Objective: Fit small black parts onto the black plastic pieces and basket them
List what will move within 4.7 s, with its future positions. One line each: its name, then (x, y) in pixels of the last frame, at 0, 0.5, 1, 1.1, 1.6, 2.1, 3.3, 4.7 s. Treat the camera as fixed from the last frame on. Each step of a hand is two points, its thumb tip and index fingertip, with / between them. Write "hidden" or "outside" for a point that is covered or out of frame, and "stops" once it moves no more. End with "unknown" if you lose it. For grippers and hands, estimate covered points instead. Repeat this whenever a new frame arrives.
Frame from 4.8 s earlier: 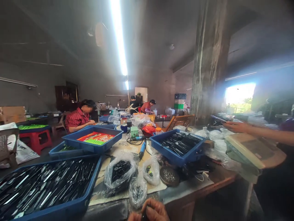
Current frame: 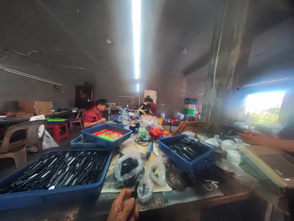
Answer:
long black plastic piece: hidden (132, 203) (129, 203) (130, 201) (135, 192) (141, 179) stops

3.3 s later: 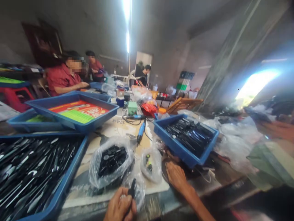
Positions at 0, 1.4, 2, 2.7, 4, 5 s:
long black plastic piece: (131, 193) (128, 201) (133, 205) (130, 196) (126, 199) (123, 199)
left hand: (131, 191)/(133, 200) (132, 198)/(131, 201) (139, 196)/(136, 199) (132, 196)/(131, 194) (131, 201)/(128, 204) (127, 200)/(127, 196)
right hand: (169, 168)/(167, 169) (168, 166)/(166, 168) (165, 170)/(166, 174) (135, 195)/(139, 201) (127, 197)/(131, 197) (125, 182)/(132, 189)

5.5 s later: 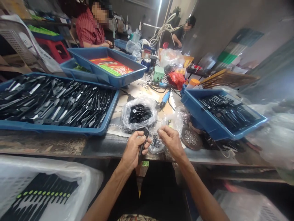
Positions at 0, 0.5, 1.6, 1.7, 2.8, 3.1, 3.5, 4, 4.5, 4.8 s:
long black plastic piece: (144, 139) (145, 143) (140, 140) (138, 140) (137, 137) (140, 135) (144, 135) stops
left hand: (148, 136)/(145, 136) (149, 135)/(145, 134) (141, 132)/(140, 132) (140, 133)/(139, 132) (139, 132)/(137, 132) (142, 132)/(141, 132) (146, 133)/(145, 133) stops
right hand: (159, 130)/(160, 135) (155, 147)/(156, 153) (142, 155)/(147, 162) (146, 148)/(150, 155) (163, 127)/(161, 127) (175, 128)/(172, 127) (176, 127)/(171, 126) (177, 129)/(172, 124) (174, 128)/(170, 126) (175, 125)/(172, 126)

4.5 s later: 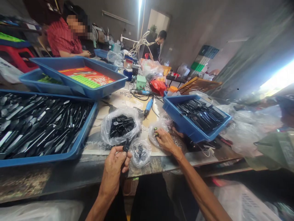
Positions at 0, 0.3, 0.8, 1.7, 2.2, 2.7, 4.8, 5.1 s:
small black and green cap: (157, 134) (156, 134) (144, 146) (133, 153) (133, 150) (129, 152) (125, 151) (124, 151)
left hand: (127, 150)/(126, 150) (128, 150)/(127, 150) (132, 148)/(132, 149) (127, 151)/(128, 151) (128, 153)/(128, 153) (126, 155)/(128, 153) (123, 157)/(125, 152) (123, 156)/(125, 152)
right hand: (159, 137)/(155, 134) (159, 134)/(156, 135) (148, 149)/(145, 147) (136, 155)/(132, 150) (134, 154)/(135, 149) (131, 154)/(131, 148) (128, 153)/(127, 148) (128, 154)/(126, 150)

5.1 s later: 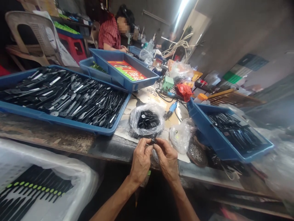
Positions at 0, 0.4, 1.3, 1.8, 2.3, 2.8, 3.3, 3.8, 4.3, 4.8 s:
long black plastic piece: (152, 142) (152, 142) (151, 139) (151, 139) (151, 137) (149, 138) stops
small black and green cap: (154, 141) (154, 141) hidden hidden hidden (151, 136) stops
left hand: (151, 145)/(153, 142) (150, 145)/(153, 142) (149, 142)/(152, 140) (149, 142)/(152, 140) (151, 140)/(151, 138) (149, 138)/(149, 139) (149, 138)/(148, 138) (148, 139)/(149, 137) (150, 139)/(150, 138) (149, 137)/(147, 136)
right hand: (157, 145)/(155, 141) (156, 144)/(154, 140) (156, 139)/(152, 142) (156, 135)/(154, 145) (157, 131)/(155, 144) (154, 130)/(154, 145) (153, 137)/(150, 133) (152, 138)/(150, 134) (152, 134)/(152, 139) (157, 135)/(153, 133)

